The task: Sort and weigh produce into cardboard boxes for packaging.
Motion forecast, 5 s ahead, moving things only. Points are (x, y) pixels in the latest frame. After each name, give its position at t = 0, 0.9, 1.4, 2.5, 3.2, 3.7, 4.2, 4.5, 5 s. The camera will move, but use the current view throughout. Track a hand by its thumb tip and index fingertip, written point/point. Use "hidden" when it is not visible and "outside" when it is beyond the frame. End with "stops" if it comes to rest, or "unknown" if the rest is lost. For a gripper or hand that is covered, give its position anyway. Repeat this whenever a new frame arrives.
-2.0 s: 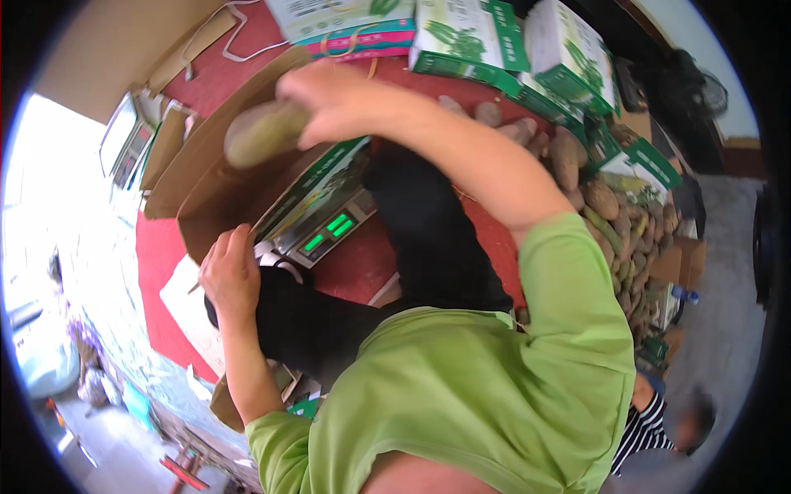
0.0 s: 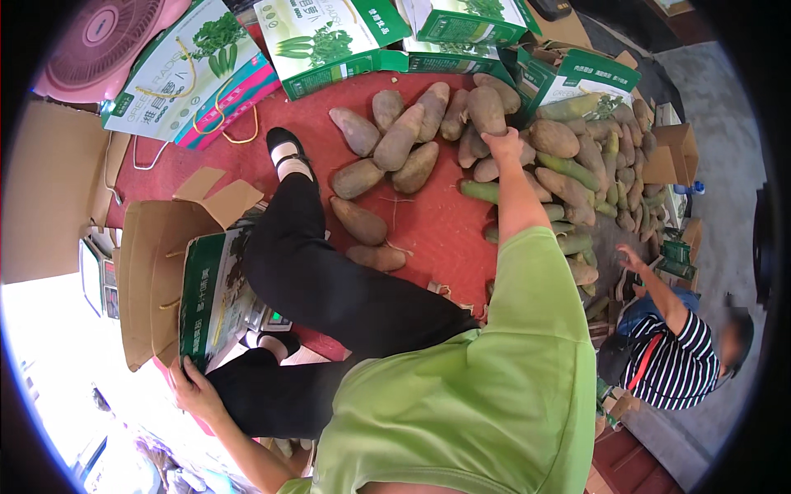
open green and white cardboard box: (188, 284) (183, 293) (179, 301) (187, 285) (190, 286) (181, 289) (180, 301) (183, 304) (179, 300)
large brown radish: (486, 111) (447, 135) (146, 256) hidden hidden hidden hidden hidden hidden
long green radish: (484, 193) (484, 193) (484, 193) (484, 193) (510, 236) (511, 240) (473, 194) (312, 134) hidden
right hand: (482, 139)/(511, 130) (460, 149)/(456, 154) (181, 231)/(195, 193) (458, 196)/(456, 187) (527, 238)/(523, 214) (534, 242)/(536, 235) (483, 194)/(489, 173) (351, 149)/(339, 107) (173, 263)/(160, 249)

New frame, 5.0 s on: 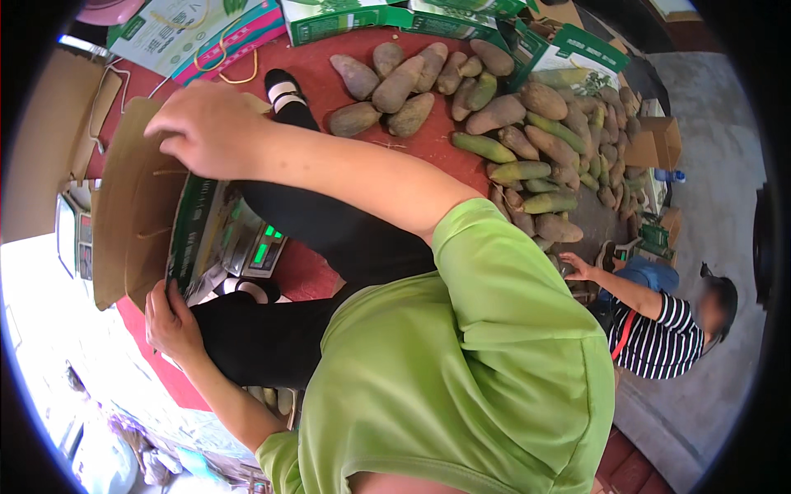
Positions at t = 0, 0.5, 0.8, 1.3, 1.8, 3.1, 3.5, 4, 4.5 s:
open green and white cardboard box: (161, 216) (168, 202) (172, 205) (170, 204) (170, 198) (164, 223) (170, 201) (174, 207) (165, 208)
green radish with pale tip: (519, 172) (519, 172) (519, 172) (520, 172) (521, 167) (141, 217) hidden hidden hidden
left hand: (170, 283)/(164, 281) (165, 287)/(157, 284) (164, 288)/(155, 286) (160, 290)/(152, 289) (166, 287)/(161, 284) (175, 284)/(169, 282) (168, 284)/(161, 281) (161, 288)/(151, 286) (159, 290)/(148, 288)
right hand: (169, 153)/(157, 139) (444, 141)/(445, 137) (489, 182)/(491, 179) (502, 165)/(497, 167) (508, 159)/(500, 163) (158, 163)/(150, 136) (409, 97)/(405, 86) (503, 201)/(503, 197) (486, 248)/(485, 244)

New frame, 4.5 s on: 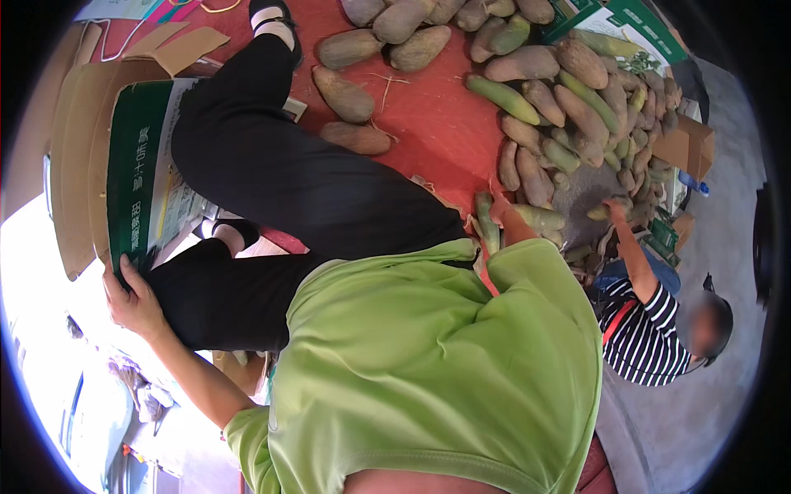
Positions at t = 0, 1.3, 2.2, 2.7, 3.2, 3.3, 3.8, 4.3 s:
open green and white cardboard box: (124, 167) (123, 183) (113, 183) (124, 181) (117, 182) (120, 189) (131, 184) (127, 190)
right hand: (490, 205)/(490, 200) (532, 173)/(532, 173) unknown

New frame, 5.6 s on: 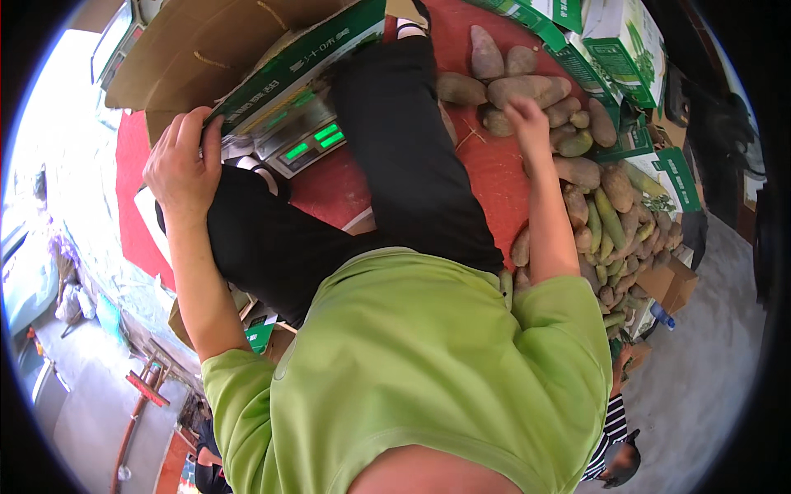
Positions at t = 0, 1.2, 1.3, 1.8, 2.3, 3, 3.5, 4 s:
open green and white cardboard box: (253, 64) (265, 62) (265, 61) (267, 58) (263, 59) (267, 69) (258, 72) (245, 86)
slender brown radish: (520, 247) (520, 247) (520, 247) (527, 241) (517, 240) (518, 222) outside (254, 48)
left hand: (214, 118)/(205, 111) (193, 124)/(185, 117) (191, 125)/(185, 117) (185, 126)/(176, 119) (187, 126)/(182, 117) (215, 117)/(202, 110) (202, 124)/(193, 116) (169, 133)/(160, 129)
right hand: (507, 108)/(510, 101) (541, 211)/(552, 204) (543, 206)/(554, 200) (511, 240)/(532, 228) (497, 247)/(507, 229) (530, 219)/(531, 213) (584, 5)/outside (484, 23)/(483, 10)

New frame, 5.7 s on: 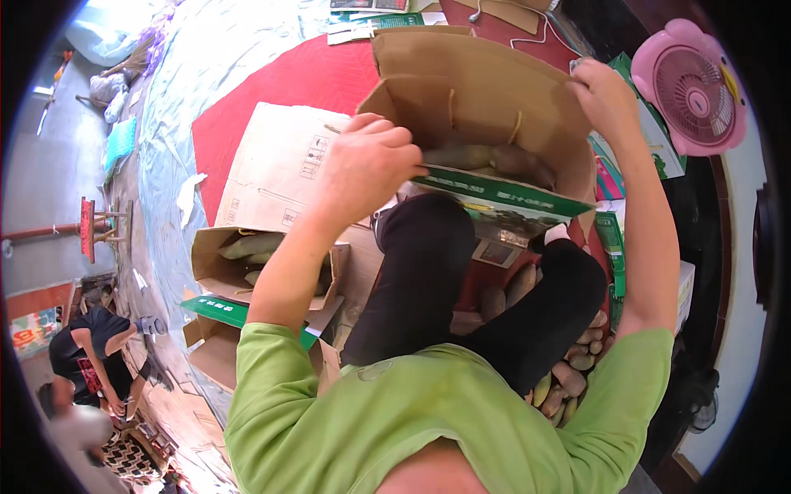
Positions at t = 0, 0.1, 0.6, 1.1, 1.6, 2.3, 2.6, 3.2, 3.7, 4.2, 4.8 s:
open green and white cardboard box: (484, 146) (467, 133) (280, 156) (273, 210) (280, 192) (301, 190) stops
green and white cardboard box with green side flaps: (684, 290) (684, 290) (684, 290) (684, 290) (684, 290) (684, 290) (684, 290) (684, 290) (661, 313) (680, 304) (682, 296)
left hand: (422, 173)/(411, 168) (394, 165)/(383, 160) (219, 215)/(215, 215) (209, 235)/(211, 228) (212, 234)/(215, 220) (418, 187)/(429, 167) (490, 190)/(499, 175) (487, 170)/(482, 160) (497, 175)/(483, 159) (480, 175)/(475, 160) (454, 191)/(461, 172)
right hand: (572, 86)/(577, 86) (555, 68)/(560, 67) (340, 94)/(347, 90) (301, 165)/(304, 157) (466, 136)/(464, 132) (587, 275)/(586, 273) (605, 314)/(606, 313) (628, 339)/(629, 345) (636, 336)/(635, 340) (670, 323)/(666, 324) (690, 324)/(689, 320)

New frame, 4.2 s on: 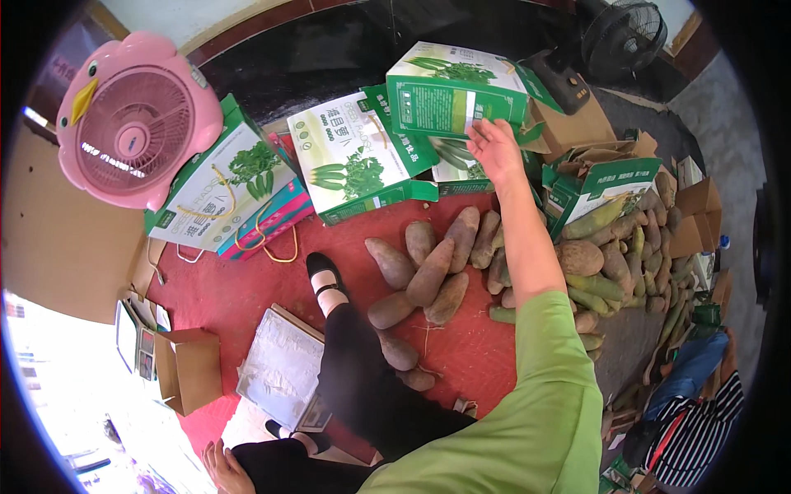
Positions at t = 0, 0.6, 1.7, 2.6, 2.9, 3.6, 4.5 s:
green and white cardboard box with green side flaps: (460, 93) (384, 171) (219, 395) (230, 407) (233, 409) (238, 412) (241, 409)
left hand: (226, 451)/(220, 444) (234, 473)/(224, 463) (201, 463)/(169, 468) (233, 456)/(231, 450) (235, 457)/(231, 448) (242, 461)/(237, 448) (237, 458)/(230, 450)
right hand: (485, 120)/(492, 116) (433, 169)/(442, 141) (276, 363)/(261, 357) (254, 341)/(255, 320) (250, 343)/(250, 323) (237, 339)/(237, 328) (481, 359)/(479, 352)

